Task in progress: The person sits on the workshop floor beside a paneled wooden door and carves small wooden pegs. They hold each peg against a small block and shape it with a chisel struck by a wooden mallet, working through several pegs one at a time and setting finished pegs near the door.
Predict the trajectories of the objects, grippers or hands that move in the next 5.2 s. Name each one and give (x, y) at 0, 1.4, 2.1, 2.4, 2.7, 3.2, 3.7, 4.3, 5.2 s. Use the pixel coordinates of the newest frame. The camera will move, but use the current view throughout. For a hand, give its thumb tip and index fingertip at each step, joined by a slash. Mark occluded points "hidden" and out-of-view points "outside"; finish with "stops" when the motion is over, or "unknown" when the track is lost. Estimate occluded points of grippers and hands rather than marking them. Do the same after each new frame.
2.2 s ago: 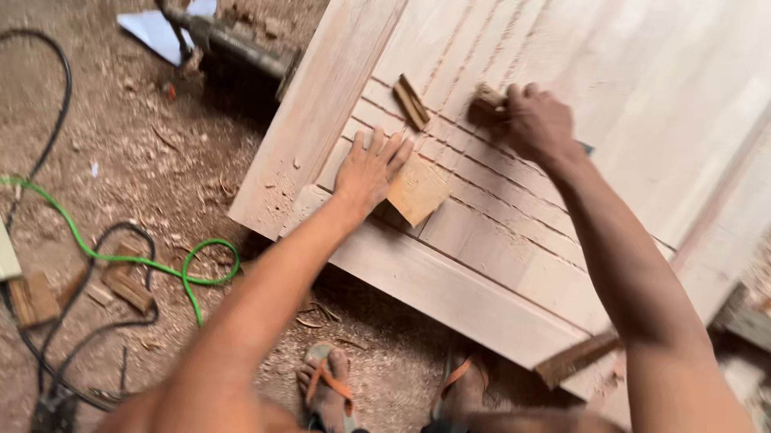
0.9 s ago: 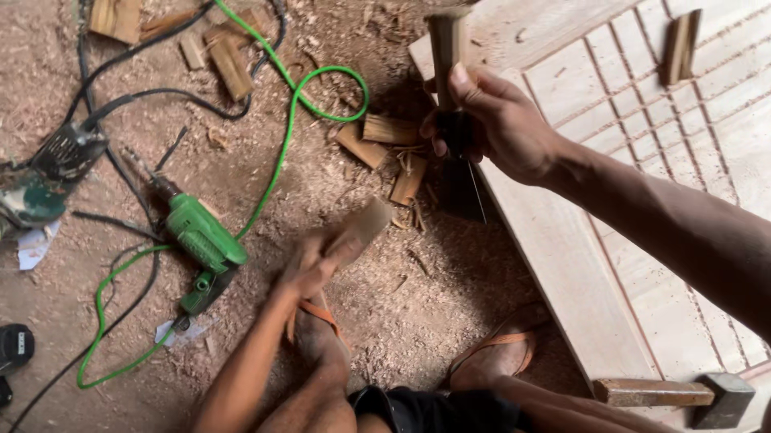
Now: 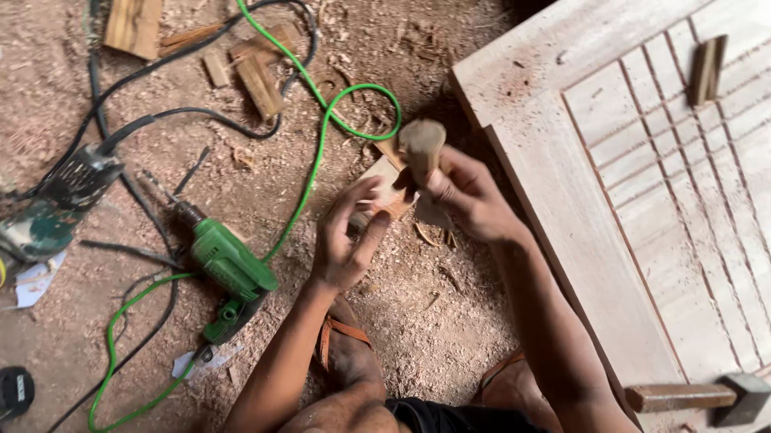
wide chisel with wooden handle: (426, 174) hidden hidden hidden (500, 176) (473, 184) (485, 183) (480, 247) (459, 247)
wooden peg: hidden hidden hidden outside (259, 281) (345, 229) (375, 222) (379, 214) (384, 210)
left hand: (389, 209)/(377, 169) (414, 185)/(423, 170) (243, 206)/(244, 189) outside (236, 294)/(204, 270) (342, 238)/(325, 221) (374, 238)/(363, 225) (392, 241)/(380, 229) (401, 237)/(391, 245)

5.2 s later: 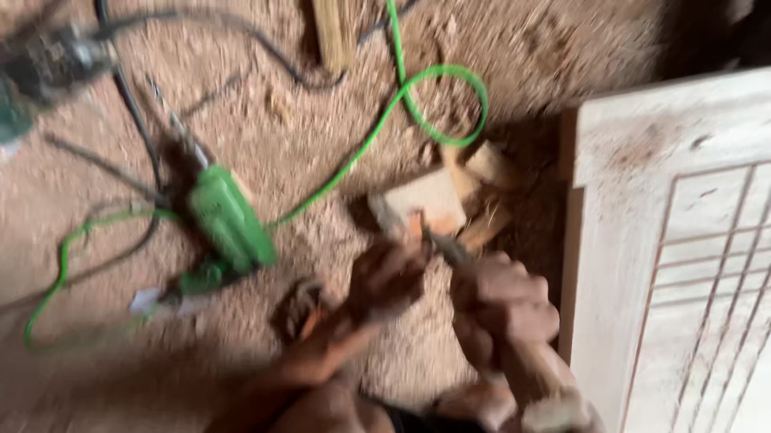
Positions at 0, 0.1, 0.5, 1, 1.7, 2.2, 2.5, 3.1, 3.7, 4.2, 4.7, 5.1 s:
wide chisel with wooden handle: (506, 331) (498, 313) (506, 282) (495, 323) (495, 322) (482, 298) (493, 272) (480, 285) (457, 271) (419, 282) (428, 279) (402, 268)
wooden peg: (423, 231) (424, 220) (417, 220) (415, 219) (417, 218) (411, 218) (421, 219) (413, 219) (527, 170) (655, 115) (654, 127) (654, 136)
left hand: (431, 268)/(419, 276) (428, 264)/(418, 271) (421, 246)/(419, 249) (417, 247)/(424, 247) (421, 252)/(424, 241) (420, 242)/(421, 241) (420, 235)/(421, 234) (422, 247)/(402, 243) (411, 208)/(404, 204) (636, 124)/(628, 110) (662, 132)/(664, 134) (689, 192)/(750, 164)
right hand: (499, 278)/(501, 281) (471, 291)/(464, 304) (472, 284)/(475, 303) (451, 284)/(469, 301) (474, 289)/(470, 301) (459, 290)/(464, 303) (451, 258)/(457, 270) (447, 247)/(456, 257) (428, 241)/(438, 269) (395, 261)/(413, 288) (402, 260)/(423, 286) (366, 286)/(383, 277)

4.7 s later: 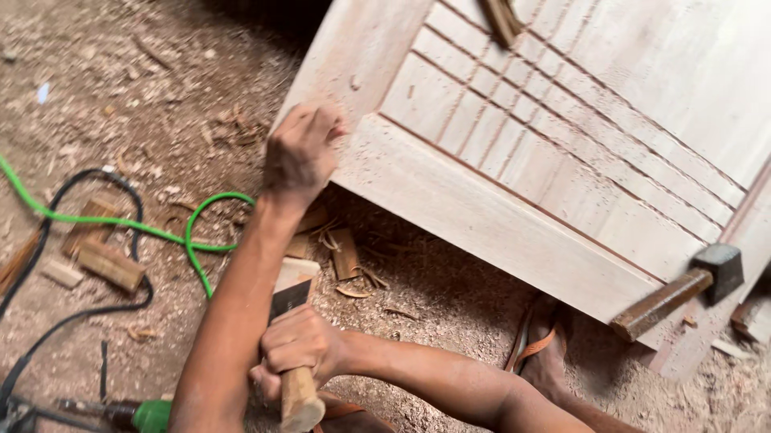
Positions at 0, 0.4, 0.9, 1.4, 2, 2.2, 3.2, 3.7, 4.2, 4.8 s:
wide chisel with wooden handle: (296, 358) (286, 363) (289, 368) (292, 372) (314, 370) (319, 342) (324, 385) (356, 274) (345, 297) (327, 323)
wooden peg: (307, 127) (317, 128) (329, 130) stops
wooden peg: (498, 22) (498, 22) (454, 61) (414, 98) (299, 255) (254, 316) (304, 306) (303, 305) (300, 310) (301, 313)
left hand: (335, 111)/(333, 113) (396, 117)/(397, 68) (505, 43)/(519, 42) (445, 119)/(429, 124) (285, 197)/(285, 197) (221, 302)/(217, 291) (312, 327)/(311, 334) (310, 325)/(306, 325) (311, 322)/(304, 327) (307, 324)/(305, 334)
right hand: (257, 370)/(296, 367) (263, 406)/(274, 386) (274, 418)/(272, 388) (275, 425)/(257, 392) (287, 391)/(312, 371) (279, 339)/(296, 335) (293, 386)/(319, 390) (326, 293)/(325, 290) (295, 299)/(297, 300) (295, 312)/(303, 316)

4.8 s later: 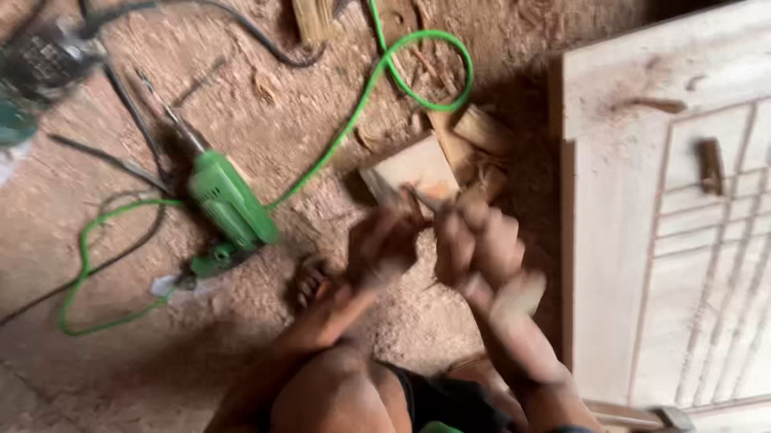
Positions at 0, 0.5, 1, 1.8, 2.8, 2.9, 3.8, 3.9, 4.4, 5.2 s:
wide chisel with wooden handle: (484, 259) (504, 220) (482, 288) (457, 242) (460, 261) (466, 269) (472, 295) (449, 253) (448, 259) (455, 317)
left hand: (419, 224)/(413, 232) (424, 223)/(416, 224) (422, 223)/(412, 228) (416, 218)/(407, 222) (401, 222)/(404, 224) (402, 220)/(407, 222) (407, 221)/(404, 224) (406, 219)/(401, 223) (405, 223)/(398, 230) (396, 226)/(387, 235)
right hand: (462, 223)/(461, 230) (458, 191)/(458, 204) (445, 233)/(439, 232) (441, 204)/(434, 205) (435, 227)/(435, 239) (440, 223)/(440, 237) (432, 245)/(438, 261) (435, 225)/(441, 244) (423, 238)/(429, 253) (426, 277)/(432, 294)

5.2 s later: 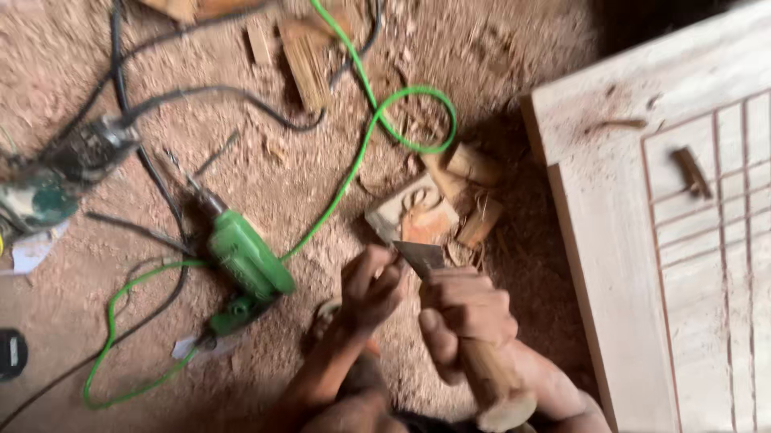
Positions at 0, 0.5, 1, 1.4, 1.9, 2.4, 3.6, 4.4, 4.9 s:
wide chisel with wooden handle: (467, 337) (440, 277) (414, 305) (415, 296) (409, 286) (407, 289) (490, 236) (546, 281) (528, 322)
wooden peg: hidden hidden (538, 144) (591, 136) (608, 138) (604, 132) stops
wooden peg: (693, 172) (693, 172) (693, 172) (693, 172) (693, 172) (688, 175) (350, 190) (392, 234) (408, 238)
left hand: (404, 262)/(395, 272) (397, 243)/(389, 240) (501, 145)/(500, 128) (568, 102)/(600, 110) (614, 124)/(613, 132) (711, 157)/(685, 157) (339, 183)/(347, 174) (389, 234)/(405, 209) (412, 261)/(409, 253)
right hand: (435, 301)/(443, 317) (415, 245)/(425, 266) (386, 286)/(410, 305) (390, 275)/(413, 299) (383, 281)/(407, 292) (375, 301)/(395, 294) (471, 189)/(469, 186) (530, 244)/(526, 263) (508, 287)/(502, 304)

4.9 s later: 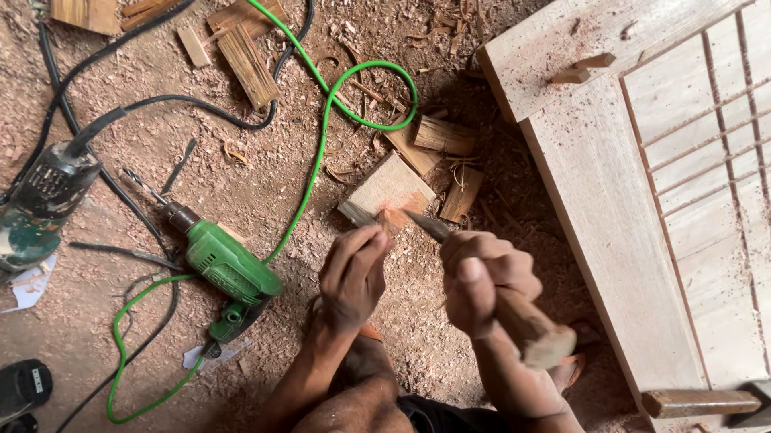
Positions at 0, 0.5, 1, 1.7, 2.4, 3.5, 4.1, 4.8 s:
wide chisel with wooden handle: (500, 298) (462, 321) (460, 293) (457, 228) (460, 306) (449, 293) (445, 199) (405, 284)
left hand: (390, 246)/(384, 239) (396, 259)/(392, 274) (400, 257)/(401, 263) (394, 253)/(397, 252) (396, 264)/(389, 274) (393, 248)/(392, 252) (379, 242)/(375, 250) (381, 245)/(377, 246)
right hand: (474, 264)/(474, 282) (439, 294)/(439, 302) (437, 265)/(437, 274) (420, 198)/(418, 204) (434, 292)/(419, 286) (422, 250)/(429, 267) (415, 173)/(433, 203) (376, 261)/(405, 283)

